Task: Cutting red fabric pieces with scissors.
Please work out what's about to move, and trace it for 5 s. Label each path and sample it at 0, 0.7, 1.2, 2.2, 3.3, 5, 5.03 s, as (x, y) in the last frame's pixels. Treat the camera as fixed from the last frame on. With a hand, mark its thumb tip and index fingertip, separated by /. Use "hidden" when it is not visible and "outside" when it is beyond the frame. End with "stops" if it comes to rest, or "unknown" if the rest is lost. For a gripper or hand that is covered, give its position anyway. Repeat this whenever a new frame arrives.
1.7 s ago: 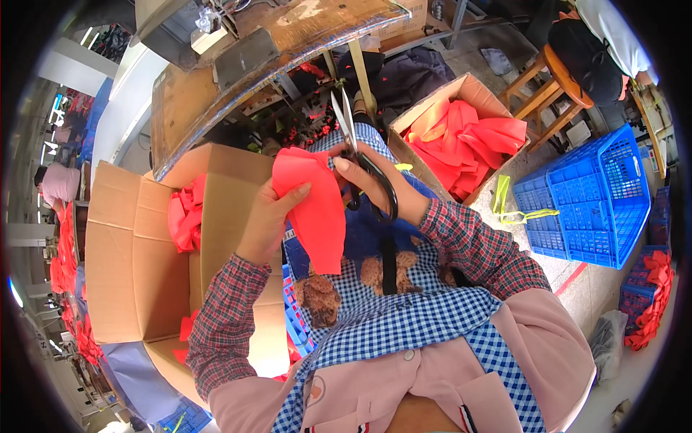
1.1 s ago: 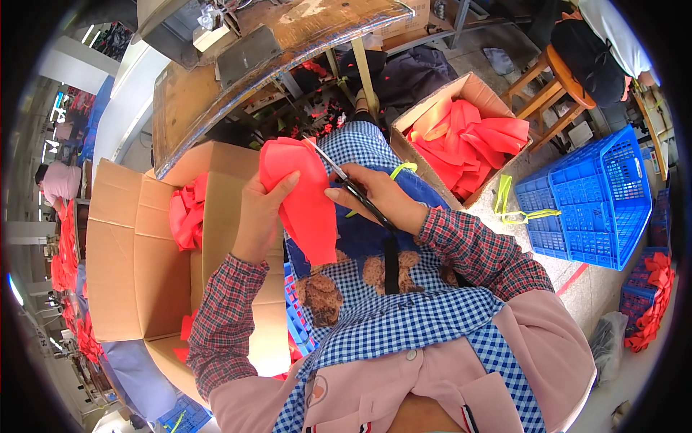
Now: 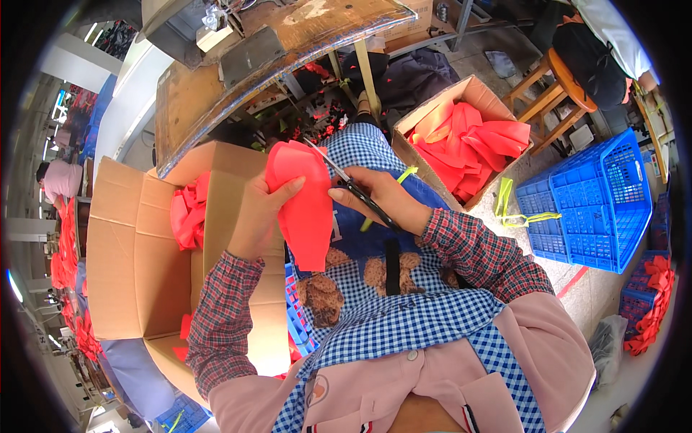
black-handled scissors: (347, 180) (346, 184) (358, 163) (356, 166) (364, 161) (356, 139) (357, 140)
red fabric piece: (303, 201) (290, 199) (188, 116) (201, 91) hidden hidden hidden
left hand: (298, 178)/(300, 166) (293, 176)/(296, 165) (182, 90)/(185, 79) (199, 66)/(204, 54) (224, 316)/(212, 318) (325, 179)/(325, 164) (323, 182)/(321, 167)
right hand: (334, 194)/(338, 190) (334, 194)/(343, 202) (351, 170)/(350, 184) (347, 177)/(346, 183) (353, 173)/(352, 175) (332, 165)/(333, 141) (330, 164)/(333, 139)

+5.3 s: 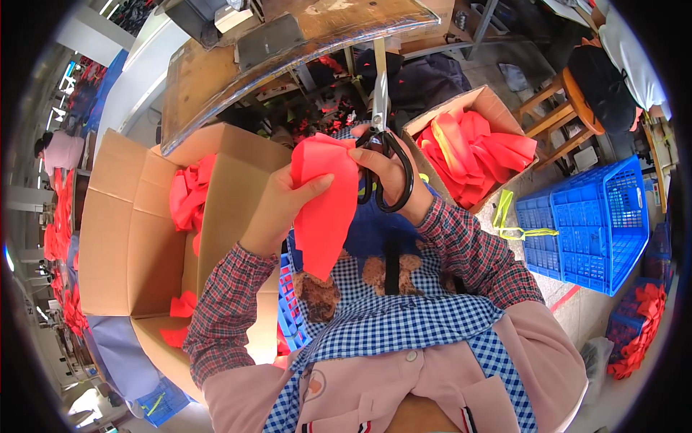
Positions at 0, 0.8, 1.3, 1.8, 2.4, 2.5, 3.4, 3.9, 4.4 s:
black-handled scissors: (379, 128) (352, 176) (353, 177) (351, 178) (385, 159) (379, 164) (385, 156) stops
red fabric piece: (324, 200) (303, 193) (300, 197) (295, 201) (278, 160) (298, 122) outside outside outside
left hand: (329, 178)/(331, 164) (305, 167)/(306, 156) (304, 169)/(307, 161) (308, 178)/(309, 170) (277, 139)/(279, 125) (286, 113)/(287, 96) outside outside outside
right hand: (354, 148)/(355, 131) (335, 190)/(337, 181) (341, 191)/(344, 192) (343, 192)/(346, 192) (376, 162)/(372, 183) (373, 165)/(367, 183) (380, 162)/(370, 176) (377, 164)/(369, 175) (375, 165)/(373, 179)

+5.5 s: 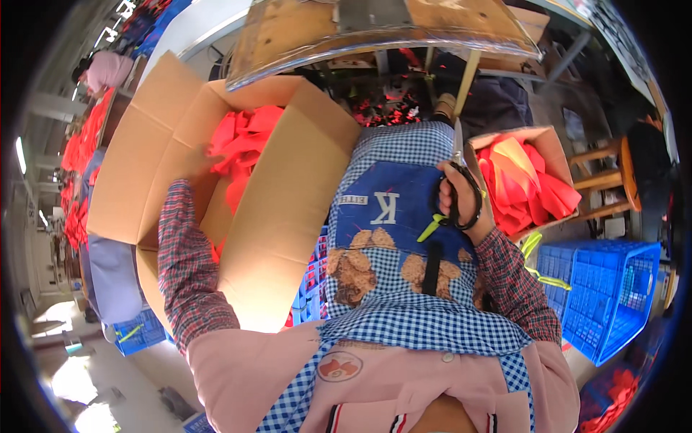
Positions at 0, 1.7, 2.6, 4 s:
black-handled scissors: (457, 160) (466, 145) (425, 170) (438, 172)
red fabric piece: hidden (390, 198) (377, 175) (353, 145)
left hand: (223, 153)/(215, 146) (416, 179)/(416, 167) (392, 151)/(390, 143) (364, 125)/(366, 114)
right hand: (447, 168)/(439, 170) (435, 152)/(446, 134) (409, 180)/(409, 168) (430, 175)/(421, 194)

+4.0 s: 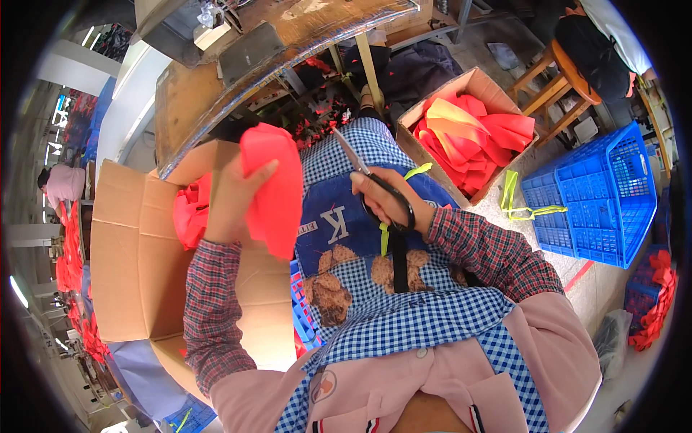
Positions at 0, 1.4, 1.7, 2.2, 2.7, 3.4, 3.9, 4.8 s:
black-handled scissors: (364, 171) (363, 166) (361, 166) (372, 131) (339, 146) (360, 143) (311, 162) (376, 145)
red fabric piece: (272, 186) (187, 82) (245, 88) (484, 123) (479, 110) (463, 125) hidden hidden
left hand: (275, 163)/(276, 151) (194, 56)/(200, 47) (253, 59)/(261, 45) (388, 127)/(369, 115) (321, 125)/(337, 123) (355, 121)/(369, 128) (258, 181)/(263, 167) (208, 271)/(198, 255)
right hand: (356, 179)/(360, 198) (356, 179)/(354, 188) (354, 179)/(362, 193) (367, 159)/(371, 145) (438, 120)/(448, 98) (437, 139)/(440, 127) (340, 205)/(326, 158) (374, 170)/(369, 153)

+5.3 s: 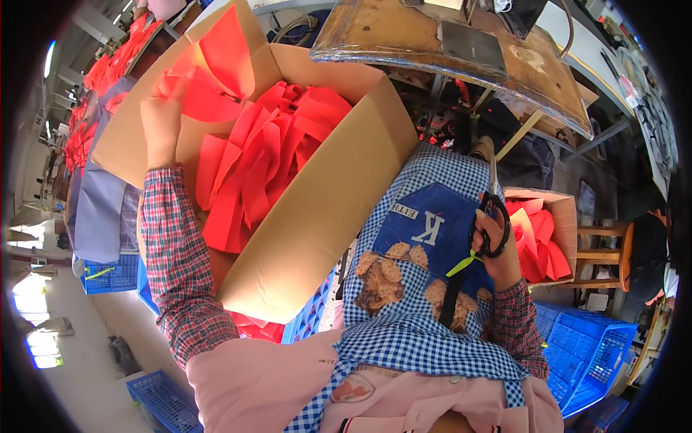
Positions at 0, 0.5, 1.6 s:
black-handled scissors: (492, 200) (494, 179) (502, 169)
red fabric piece: (208, 92) (457, 169) (444, 200)
left hand: (191, 77)/(187, 81) (434, 238)/(438, 231) (457, 184)/(456, 169)
right hand: (481, 214)/(479, 200) (488, 190)/(479, 179) (481, 175)/(491, 156)

